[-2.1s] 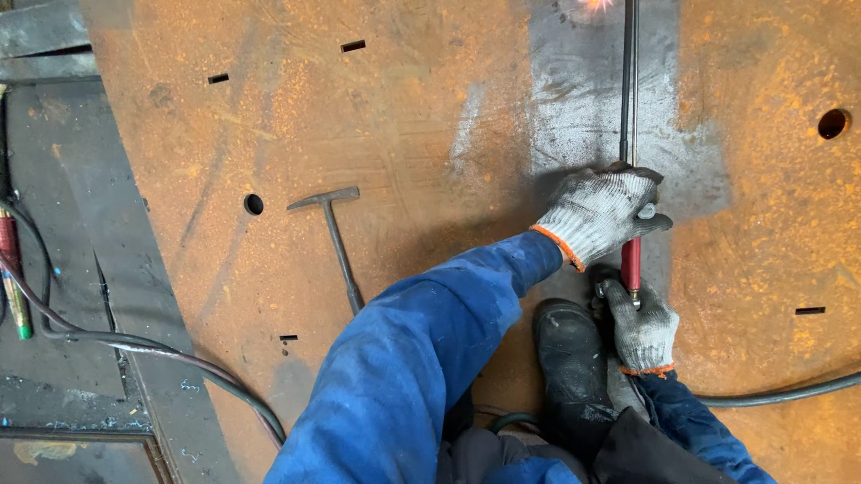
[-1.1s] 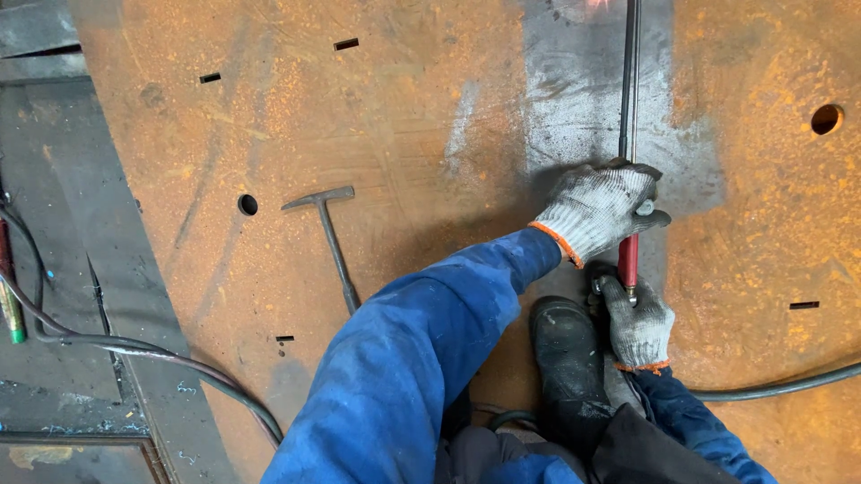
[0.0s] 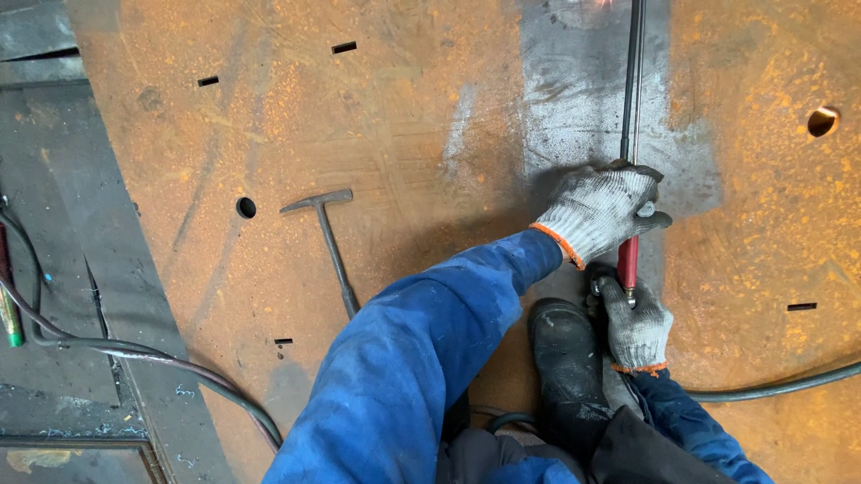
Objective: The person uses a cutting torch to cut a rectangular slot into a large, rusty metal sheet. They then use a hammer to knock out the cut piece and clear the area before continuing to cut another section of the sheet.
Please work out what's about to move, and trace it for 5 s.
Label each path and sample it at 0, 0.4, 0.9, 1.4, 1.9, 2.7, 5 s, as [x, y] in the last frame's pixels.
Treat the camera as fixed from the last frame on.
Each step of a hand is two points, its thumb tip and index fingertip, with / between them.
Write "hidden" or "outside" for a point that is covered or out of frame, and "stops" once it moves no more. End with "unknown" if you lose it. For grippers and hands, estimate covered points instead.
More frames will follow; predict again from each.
cutting torch with red handle: [630, 207] [631, 207] [658, 207] [731, 221] [757, 214] [795, 238] hidden
metal chipping hammer: [332, 246] [332, 246] [332, 246] [332, 246] [359, 255] [680, 63] [405, 258]
left hand: [665, 220]/[642, 200] [668, 220]/[644, 198] [674, 226]/[672, 220] [417, 269]/[385, 296] [383, 299]/[373, 306] [585, 143]/[587, 188] [395, 371]/[376, 376]
right hand: [604, 284]/[613, 285] [604, 284]/[614, 287] [619, 290]/[632, 288] [689, 288]/[676, 276] [709, 314]/[691, 301] [746, 325]/[723, 312] unknown

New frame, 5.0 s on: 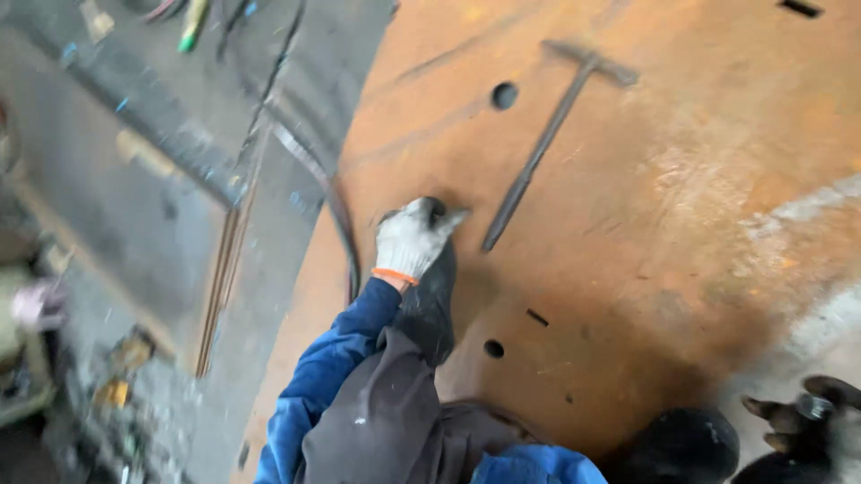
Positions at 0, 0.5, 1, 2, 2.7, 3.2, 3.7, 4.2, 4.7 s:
cutting torch with red handle: hidden hidden outside [679, 285] [686, 271] [686, 268] stops
metal chipping hammer: [549, 134] [529, 208] [634, 318] [611, 373] stops
left hand: [464, 221]/[438, 220] [534, 244]/[507, 227] [599, 347]/[585, 326] [661, 339]/[738, 247] [701, 304]/[724, 268] [697, 293]/[722, 272] stops

